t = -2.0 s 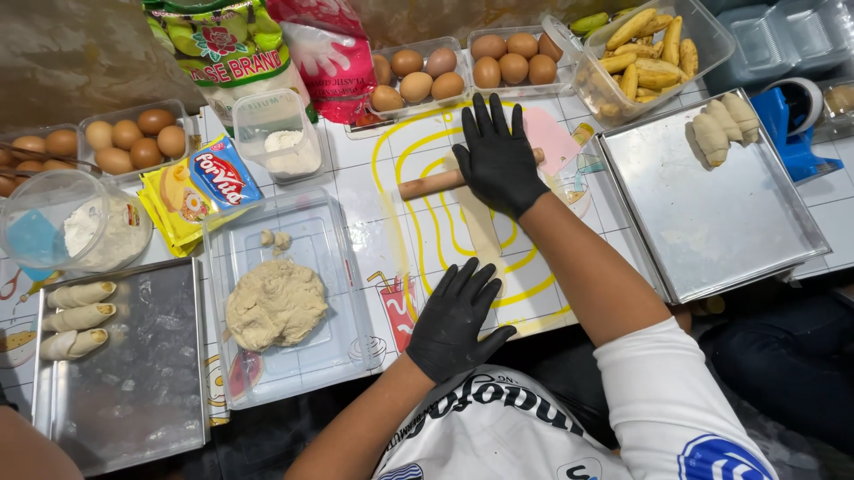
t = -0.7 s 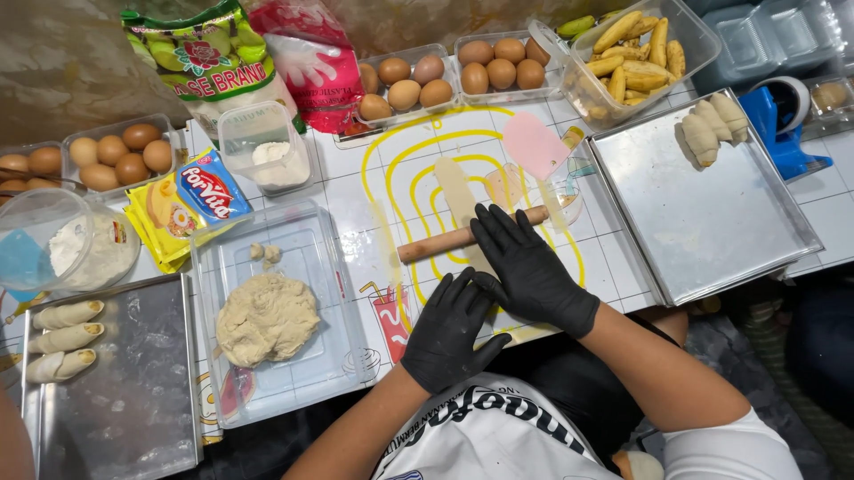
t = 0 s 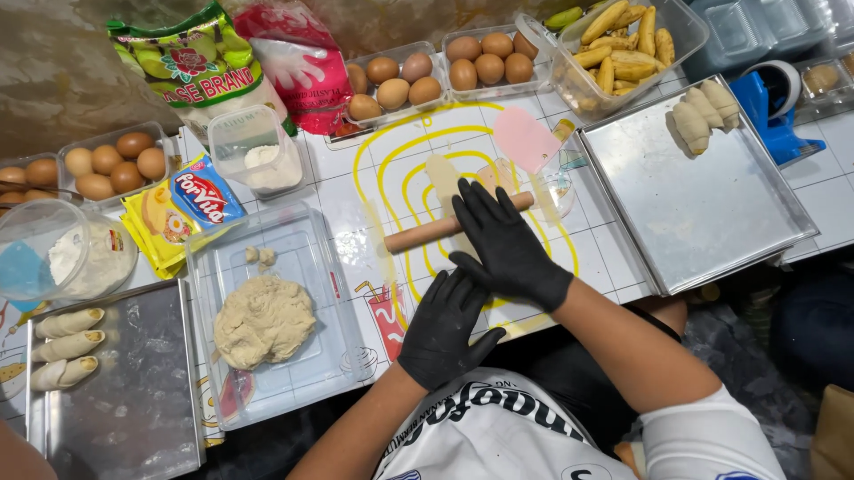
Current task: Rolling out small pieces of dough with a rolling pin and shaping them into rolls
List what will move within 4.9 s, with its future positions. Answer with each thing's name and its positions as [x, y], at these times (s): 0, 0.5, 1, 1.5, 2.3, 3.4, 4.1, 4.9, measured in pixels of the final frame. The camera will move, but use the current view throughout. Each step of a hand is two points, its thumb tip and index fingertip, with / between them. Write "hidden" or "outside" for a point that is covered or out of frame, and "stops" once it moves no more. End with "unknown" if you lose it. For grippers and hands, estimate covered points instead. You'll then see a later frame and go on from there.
wooden rolling pin: [459, 223] [443, 182] [457, 219] [437, 170] [436, 168] [427, 165] [436, 191] [444, 204]
left hand: [504, 326]/[492, 284] [503, 328]/[488, 287] [501, 325]/[493, 288] [486, 316]/[484, 294] [473, 315]/[486, 295] [479, 317]/[485, 294] [484, 320]/[484, 304] [467, 323]/[470, 321]
right hand: [451, 258]/[453, 200] [415, 164]/[426, 113] [453, 246]/[450, 195] [405, 142]/[411, 84] [404, 151]/[402, 93] [400, 142]/[408, 84] [426, 193]/[421, 152] [454, 218]/[438, 178]

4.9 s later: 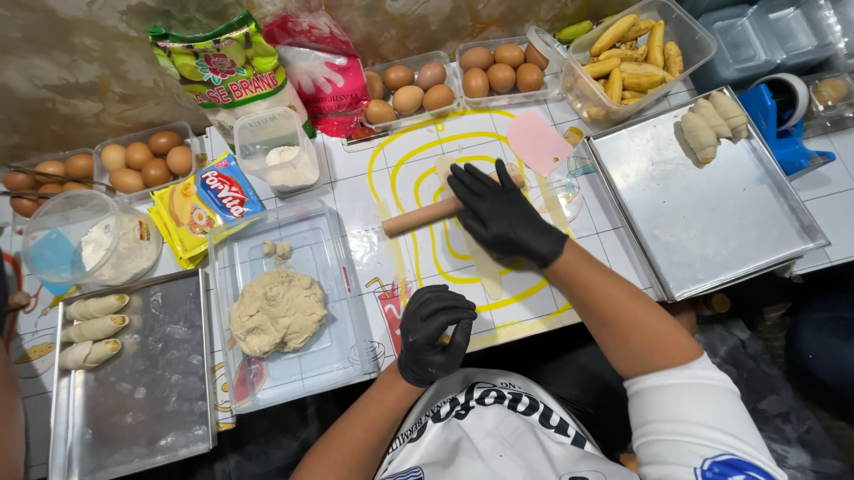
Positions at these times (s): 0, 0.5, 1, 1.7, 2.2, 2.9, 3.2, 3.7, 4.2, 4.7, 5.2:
wooden rolling pin: [454, 205] [465, 233] [455, 208] [454, 211] [460, 233] [461, 245] [458, 226] [462, 238] [473, 263] [469, 260] [465, 253]
left hand: [471, 319]/[474, 317] [463, 322]/[468, 324] [458, 315]/[463, 318] [459, 311]/[464, 314] [463, 310]/[465, 313] [464, 311]/[469, 313] [462, 311]/[467, 312] [462, 313]/[467, 315] [463, 311]/[466, 309] [460, 312]/[462, 312] [463, 305]/[461, 297]
right hand: [462, 219]/[448, 180] [488, 278]/[469, 227] [460, 224]/[454, 174] [472, 230]/[449, 179] [490, 264]/[465, 217] [500, 289]/[472, 236] [482, 250]/[458, 197] [489, 266]/[465, 216] [506, 311]/[479, 258] [498, 302]/[474, 245] [484, 278]/[471, 223]

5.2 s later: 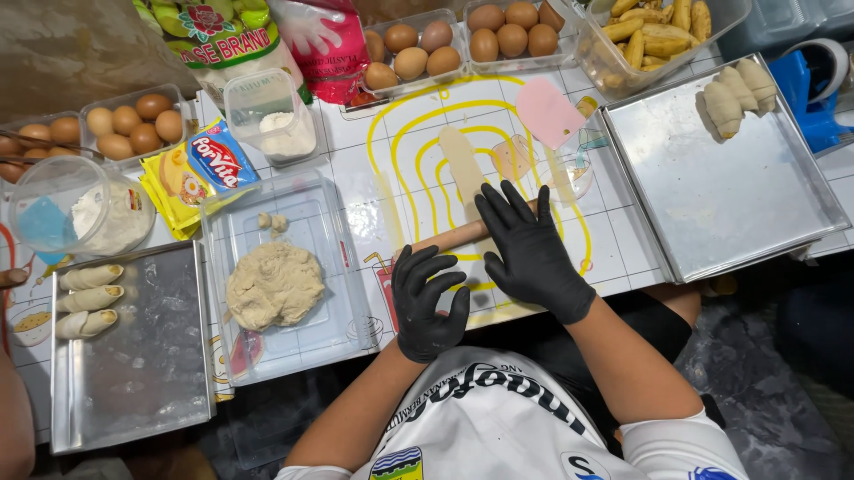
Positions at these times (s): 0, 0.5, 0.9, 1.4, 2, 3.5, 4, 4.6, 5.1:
wooden rolling pin: [470, 232] [486, 254] [479, 243] [479, 236] [481, 247] [485, 257] [489, 270] [494, 276] [494, 277]
left hand: [466, 286]/[465, 278] [480, 276]/[468, 248] [478, 274]/[457, 230] [483, 279]/[471, 240] [477, 271]/[470, 239] [501, 299]/[456, 228] [505, 334]/[466, 258] [507, 348]/[476, 271] [503, 346]/[475, 270]
right hand: [489, 258]/[476, 201] [507, 307]/[495, 248] [508, 276]/[486, 219] [509, 259]/[490, 203] [510, 278]/[484, 222] [503, 282]/[494, 218] [515, 315]/[502, 246] [523, 328]/[507, 259] [519, 328]/[506, 254]

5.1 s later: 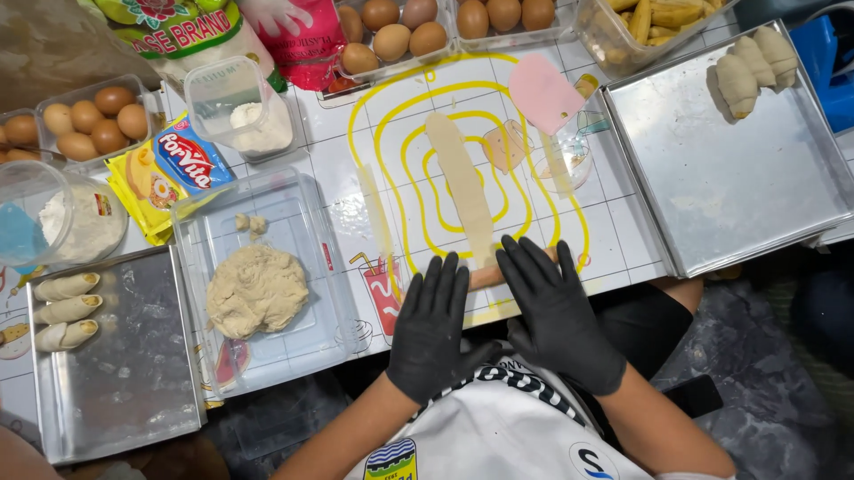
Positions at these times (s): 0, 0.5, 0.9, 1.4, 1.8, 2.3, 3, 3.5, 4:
wooden rolling pin: [484, 276] [474, 257] [486, 281] [475, 271] [475, 238] [459, 181] [459, 202] [447, 161] [452, 195]
left hand: [495, 347]/[464, 269] [496, 300]/[449, 218] [478, 321]/[469, 274] [465, 332]/[437, 293] [512, 335]/[500, 280] [508, 329]/[500, 278] stops
right hand: [512, 328]/[497, 252] [497, 280]/[484, 210] [521, 294]/[499, 259] [528, 273]/[519, 250] [503, 238]/[485, 202] [441, 129]/[445, 72] [457, 165]/[463, 115] [428, 84]/[438, 24] [446, 144]/[451, 92]

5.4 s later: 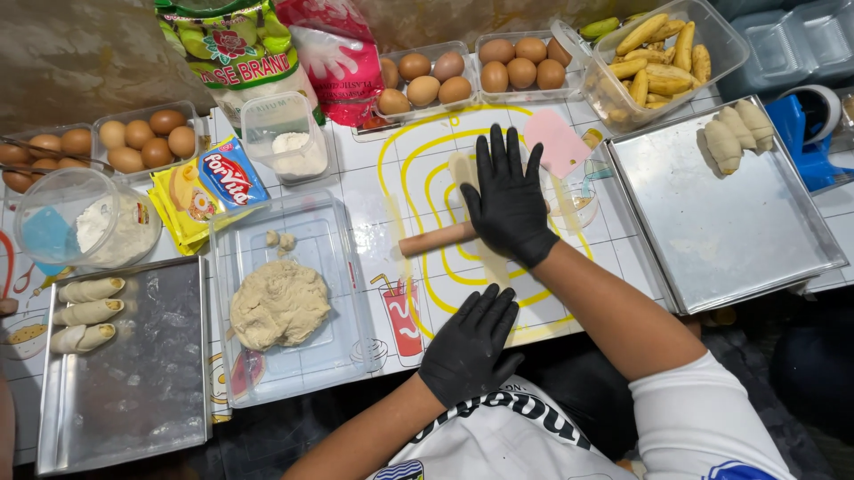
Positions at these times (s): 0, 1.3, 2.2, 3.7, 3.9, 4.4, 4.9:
wooden rolling pin: [471, 229] [457, 176] [454, 164] [460, 190] [462, 192] [469, 218] [464, 201]
right hand: [465, 184]/[480, 137] [466, 196]/[467, 149] [448, 185]/[457, 129] [470, 183]/[459, 141] [468, 207]/[458, 156] [491, 262]/[474, 206] [476, 227]/[466, 167]

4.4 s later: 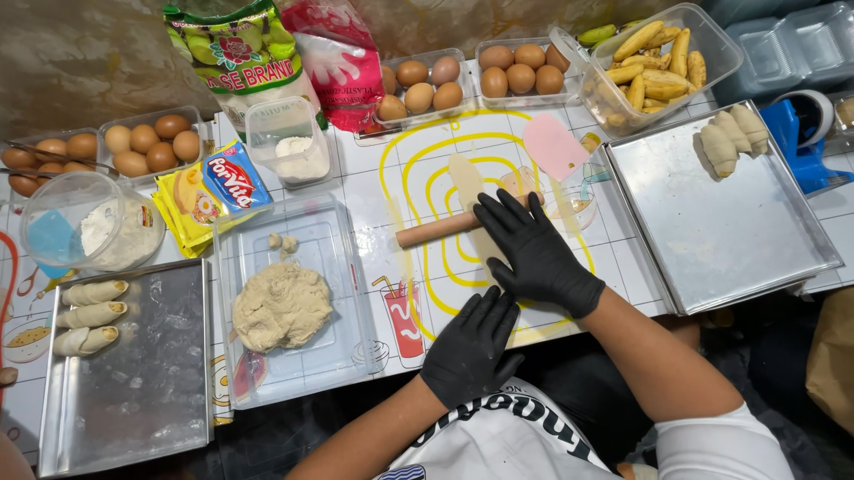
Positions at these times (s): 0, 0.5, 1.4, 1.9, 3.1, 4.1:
wooden rolling pin: [470, 221] [464, 205] [466, 216] [468, 218] [477, 243] [487, 260]
left hand: [524, 353]/[516, 307] [522, 353]/[515, 309] [522, 351]/[515, 306] [523, 351]/[516, 305] [524, 351]/[512, 310] [486, 315]/[449, 264]
right hand: [491, 264]/[474, 209] [477, 230]/[466, 171] [488, 253]/[472, 192] [493, 251]/[469, 197] [508, 297]/[487, 242] [527, 292]/[507, 240]

